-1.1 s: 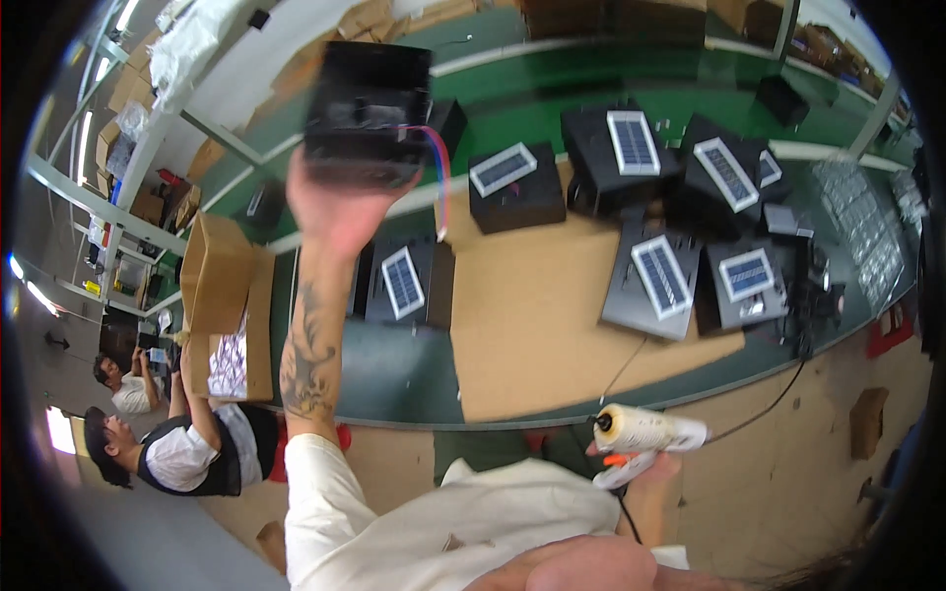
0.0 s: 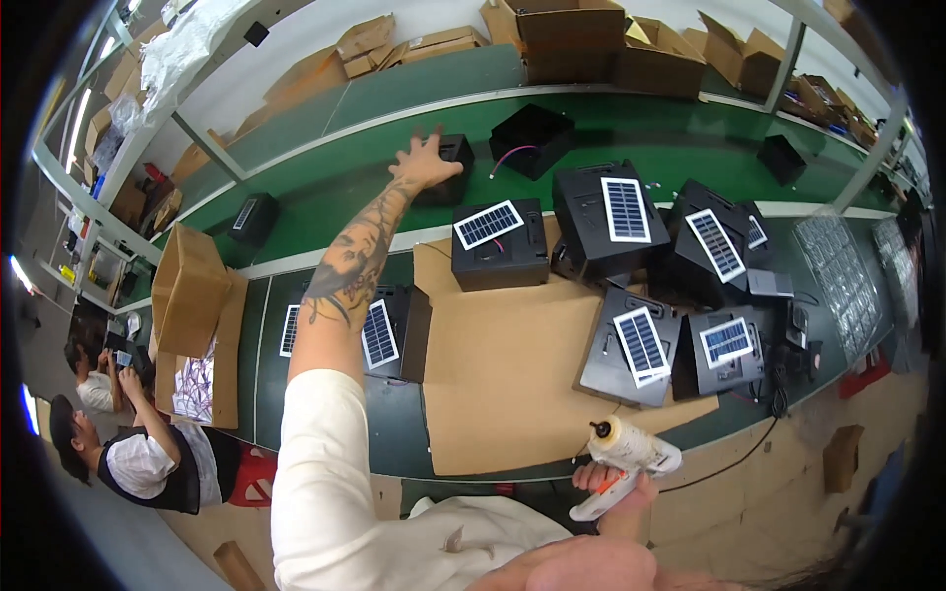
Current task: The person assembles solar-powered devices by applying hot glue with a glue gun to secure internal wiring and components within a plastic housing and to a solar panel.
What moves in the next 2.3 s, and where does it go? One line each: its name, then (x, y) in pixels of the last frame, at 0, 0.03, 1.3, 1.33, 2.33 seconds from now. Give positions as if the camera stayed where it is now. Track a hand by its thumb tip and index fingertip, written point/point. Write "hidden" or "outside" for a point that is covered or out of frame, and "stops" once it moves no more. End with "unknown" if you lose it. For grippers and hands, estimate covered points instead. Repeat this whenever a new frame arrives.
white hot glue gun: (631, 455) (634, 453) (616, 488) (616, 488) (599, 490)
black plastic solar device housing: (443, 168) (445, 166) (477, 459) (477, 459) (473, 440)
small white-framed solar panel: hidden hidden (466, 432) (467, 432) (431, 448)
left hand: (458, 170)/(434, 126) (454, 168)/(429, 124) (464, 455)/(505, 409) (465, 454)/(505, 408) (430, 466)/(463, 485)
right hand: (649, 476)/(608, 480) (651, 474)/(610, 479) (628, 517)/(594, 513) (628, 517)/(594, 514) (620, 525)/(586, 511)

